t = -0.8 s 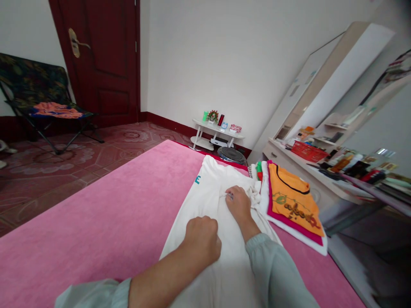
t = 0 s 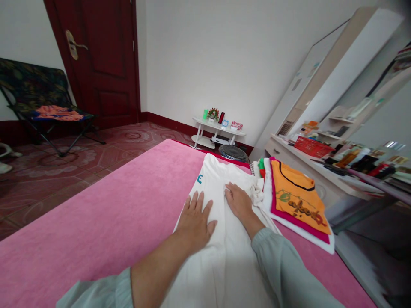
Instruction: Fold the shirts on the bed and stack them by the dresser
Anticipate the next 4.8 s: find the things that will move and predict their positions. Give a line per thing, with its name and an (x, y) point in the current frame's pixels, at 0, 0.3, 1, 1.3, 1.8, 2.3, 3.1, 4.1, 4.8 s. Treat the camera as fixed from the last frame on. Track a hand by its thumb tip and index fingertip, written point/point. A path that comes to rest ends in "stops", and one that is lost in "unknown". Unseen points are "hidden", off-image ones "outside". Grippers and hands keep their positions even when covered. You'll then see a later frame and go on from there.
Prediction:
white T-shirt with teal lettering: (223, 222) (225, 218) (223, 225) (222, 239) (235, 268) (239, 274) (241, 264) (230, 228) (230, 237)
left hand: (215, 220)/(211, 201) (216, 220)/(212, 201) (216, 220)/(212, 201) (212, 217)/(210, 199) outside/(179, 305) outside (223, 239)/(227, 218) (223, 223)/(220, 205) (222, 223)/(219, 204)
right hand: (227, 189)/(226, 187) (222, 175)/(220, 173) (217, 190)/(217, 180) (227, 248)/(216, 227) outside outside outside (258, 184)/(259, 188) (240, 167)/(240, 161)

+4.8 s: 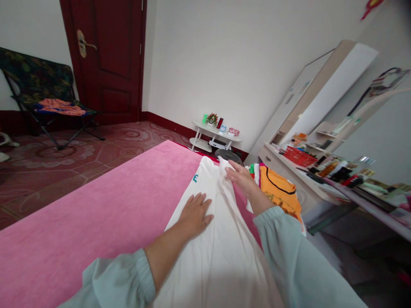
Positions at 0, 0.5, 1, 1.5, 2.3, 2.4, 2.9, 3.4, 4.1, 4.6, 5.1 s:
white T-shirt with teal lettering: (218, 227) (213, 232) (211, 232) (212, 223) (214, 219) (211, 219) (210, 217) (210, 211) stops
left hand: (212, 216)/(211, 200) (211, 215)/(211, 202) (209, 211)/(211, 200) (205, 208)/(209, 198) (214, 173)/(215, 167) (214, 167)/(217, 160) unknown
right hand: (231, 168)/(232, 164) outside/(261, 273) outside (224, 288)/(209, 267) (229, 270)/(220, 266) (218, 277)/(209, 265) (177, 304)/(166, 291) (228, 189)/(225, 188) (210, 173)/(210, 171) (230, 170)/(229, 166) unknown

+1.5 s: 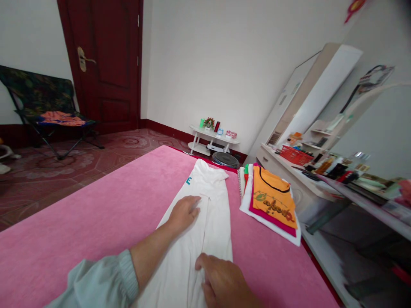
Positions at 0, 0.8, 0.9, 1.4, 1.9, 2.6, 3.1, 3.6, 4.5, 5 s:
white T-shirt with teal lettering: (202, 224) (205, 219) (201, 220) (201, 218) (202, 212) stops
left hand: (197, 209)/(201, 199) (207, 175)/(208, 169) (207, 169)/(209, 162) unknown
right hand: (212, 289)/(198, 269) (214, 269)/(205, 264) (202, 275)/(194, 264) (163, 306)/(154, 294) (218, 190)/(216, 189) (204, 176)/(204, 173) (224, 171)/(223, 168) unknown

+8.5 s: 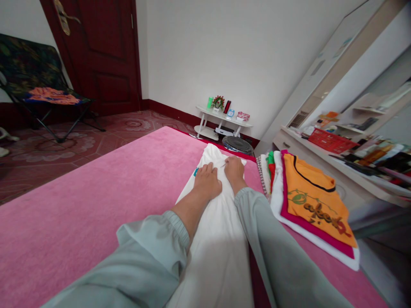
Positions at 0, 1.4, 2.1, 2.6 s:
white T-shirt with teal lettering: (218, 216) (208, 281) outside outside
left hand: (218, 180)/(217, 170) outside unknown
right hand: (230, 162)/(226, 162) outside outside unknown

